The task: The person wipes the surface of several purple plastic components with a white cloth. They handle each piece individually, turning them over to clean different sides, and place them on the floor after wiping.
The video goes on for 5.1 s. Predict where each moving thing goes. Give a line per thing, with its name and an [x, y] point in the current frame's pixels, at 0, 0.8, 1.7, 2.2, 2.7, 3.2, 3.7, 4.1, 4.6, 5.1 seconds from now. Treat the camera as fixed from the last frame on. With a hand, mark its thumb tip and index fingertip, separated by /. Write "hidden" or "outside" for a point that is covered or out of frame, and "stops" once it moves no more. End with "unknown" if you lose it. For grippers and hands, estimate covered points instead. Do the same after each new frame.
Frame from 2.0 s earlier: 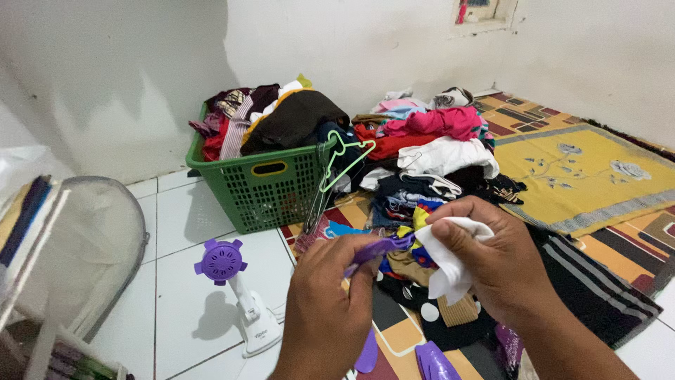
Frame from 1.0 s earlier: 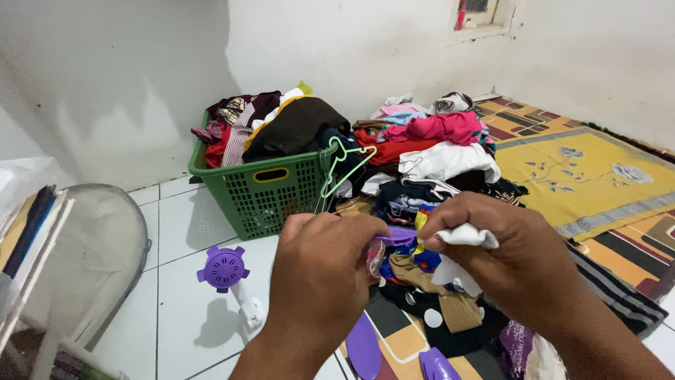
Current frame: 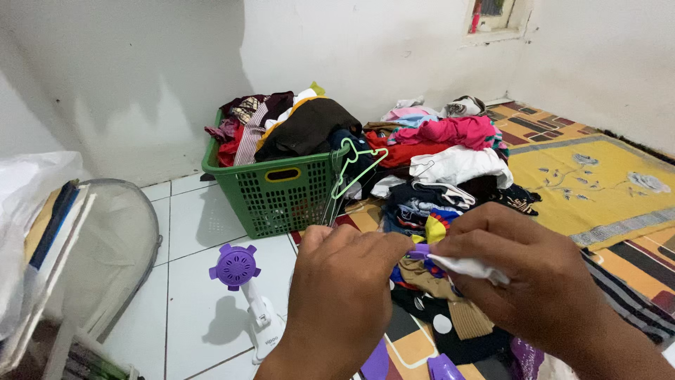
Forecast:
white cloth: [469, 268] [458, 270] [448, 271] [457, 260] [435, 252] [419, 248] [400, 279] [403, 280] [443, 290] [432, 257]
purple plastic fan blade: [418, 252] [416, 252] [412, 255] [402, 259] [393, 297] [423, 328] [390, 268] [362, 249] [395, 253] [411, 270]
left hand: [380, 266]/[407, 247] [383, 269]/[404, 250] [379, 273]/[400, 248] [395, 268]/[403, 252] [401, 261]/[404, 244] [415, 295]/[427, 271] [351, 244]/[369, 221] [320, 230]/[335, 217] [360, 242]/[369, 230] [387, 277]/[396, 276]
right hand: [446, 277]/[437, 248] [447, 281]/[442, 253] [440, 282]/[432, 256] [442, 264]/[435, 253] [438, 264]/[415, 231] [412, 274]/[393, 232] [399, 311]/[375, 260] [403, 326]/[373, 280] [440, 260]/[423, 248] [448, 266]/[435, 233]

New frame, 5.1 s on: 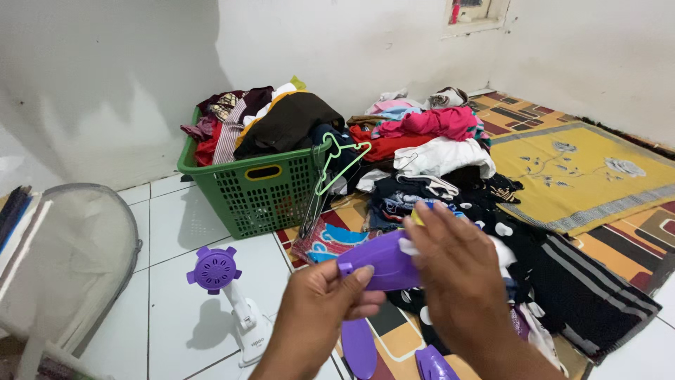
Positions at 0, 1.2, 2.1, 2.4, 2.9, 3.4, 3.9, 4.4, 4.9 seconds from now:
white cloth: [409, 247] [462, 253] [403, 255] [406, 239] [365, 269] [394, 228] [341, 290] [350, 267] [357, 257]
purple plastic fan blade: [390, 262] [405, 261] [388, 281] [395, 276] [390, 247] [387, 279] [366, 246] [378, 232] [386, 228]
left hand: [366, 269]/[377, 269] [351, 270]/[370, 272] [375, 300]/[379, 274] [383, 302]/[385, 270] [354, 301]/[356, 271] [367, 315]/[369, 274] [299, 281]/[333, 261] [356, 298]/[348, 258] [383, 311]/[366, 262]
right hand: [425, 256]/[411, 224] [463, 223]/[443, 210] [413, 284]/[393, 246] [416, 269]/[408, 230] [377, 316]/[353, 275] [399, 273]/[396, 222] [355, 344]/[330, 297] [360, 325]/[352, 260] [357, 331]/[360, 247]

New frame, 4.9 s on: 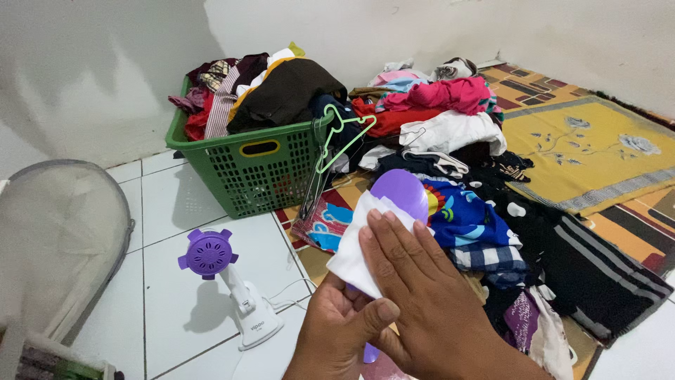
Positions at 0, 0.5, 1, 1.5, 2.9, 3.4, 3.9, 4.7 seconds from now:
white cloth: [364, 243] [382, 223] [426, 210] [452, 247] [426, 233] [407, 242] [459, 252] [401, 312]
purple plastic fan blade: [395, 211] [384, 258] [408, 271] [413, 274] [412, 269] [409, 287] [423, 282] [391, 251]
left hand: [394, 302]/[371, 246] [374, 279]/[379, 251] [395, 302]/[395, 266] [395, 297]/[393, 266] [402, 323]/[403, 275] [396, 311]/[396, 285] [404, 311]/[400, 275] [371, 283]/[384, 264]
right hand: [363, 322]/[368, 232] [369, 313]/[388, 208] [434, 229]/[431, 194] [456, 216]/[444, 217] [429, 249]/[427, 240] [433, 263]/[418, 249] [456, 233]/[453, 220] [404, 281]/[417, 282]

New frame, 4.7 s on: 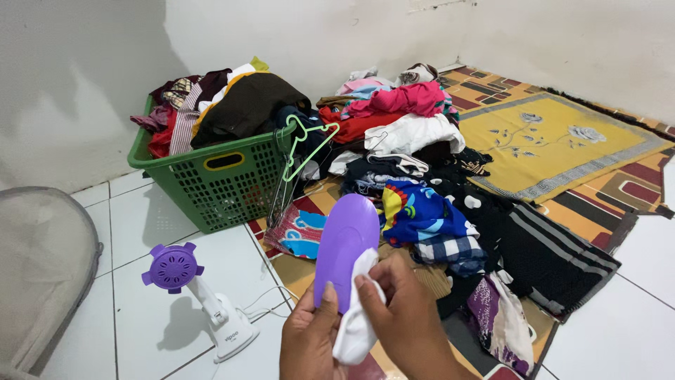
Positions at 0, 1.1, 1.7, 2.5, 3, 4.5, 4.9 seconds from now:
white cloth: [359, 311] [427, 361] [383, 372] [392, 364] outside [400, 284] [385, 253]
purple plastic fan blade: [346, 253] [355, 336] [339, 326] [343, 334] [345, 345] stops
purple plastic fan blade: [418, 356] [418, 356] [418, 356] [418, 356] [418, 356] [359, 305] [349, 280]
left hand: [328, 286]/[342, 267] [327, 312]/[326, 303] [328, 321]/[320, 315] [322, 365]/[328, 335] [336, 342]/[349, 329] [339, 309]/[336, 301] [338, 289]/[334, 283]
right hand: [360, 282]/[372, 282] [383, 325]/[383, 336] [361, 345]/[366, 355] [370, 345]/[378, 350] [439, 361]/[460, 363] [391, 265]/[395, 247] [387, 260]/[394, 241]

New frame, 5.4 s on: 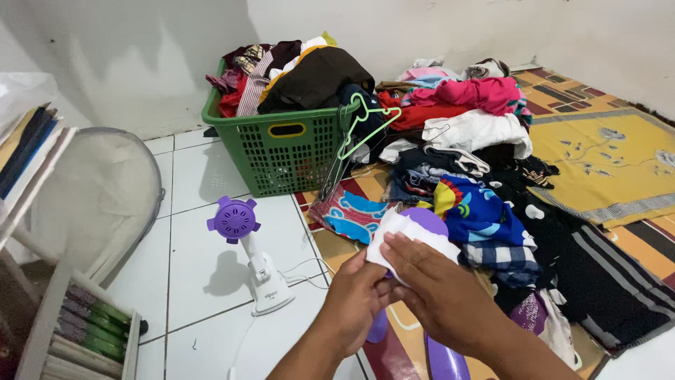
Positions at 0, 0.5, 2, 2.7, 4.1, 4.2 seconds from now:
white cloth: [406, 241] [454, 203] [404, 239] [404, 221] [471, 171] [475, 170]
purple plastic fan blade: [417, 232] [426, 247] [420, 218] [425, 204] [441, 239] [438, 238]
left hand: [384, 265]/[398, 248] [408, 271]/[425, 253] [400, 282]/[407, 254] [391, 277]/[397, 249] [422, 277]/[429, 251] [417, 275]/[426, 252]
right hand: [401, 293]/[384, 248] [458, 234]/[455, 207] [417, 284]/[387, 255] [400, 278]/[384, 233] [466, 220]/[458, 177] [470, 220]/[464, 176]

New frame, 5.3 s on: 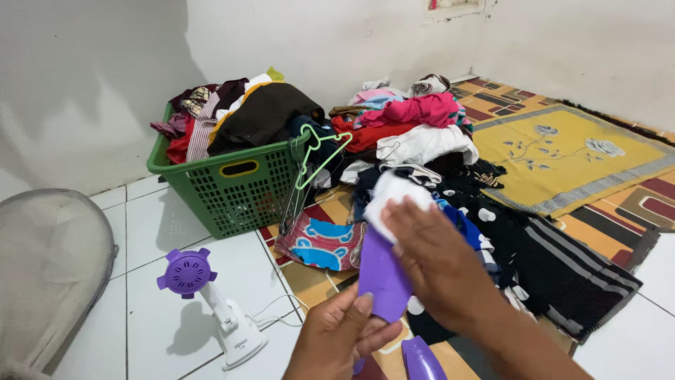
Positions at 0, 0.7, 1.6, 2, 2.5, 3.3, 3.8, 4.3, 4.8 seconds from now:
white cloth: [395, 201] [384, 218] [442, 210] [414, 206] [349, 270] [370, 250] [382, 235] [392, 226] [403, 225]
purple plastic fan blade: [385, 264] [376, 267] [393, 253] [380, 259] [396, 232] [387, 260] [366, 263] [364, 271] [365, 260]
left hand: [368, 296]/[385, 288] [360, 296]/[376, 275] [373, 298]/[327, 252] [357, 287]/[357, 263] [349, 304]/[341, 272] [370, 312]/[368, 275] [363, 306]/[355, 254] [363, 299]/[356, 251] [358, 293]/[350, 251]
right hand: [399, 251]/[386, 213] [396, 267]/[375, 230] [439, 225]/[430, 215] [421, 247]/[407, 207] [348, 334]/[314, 292] [377, 303]/[346, 268] [375, 282]/[358, 240] [382, 280]/[357, 238] [391, 275]/[371, 233]

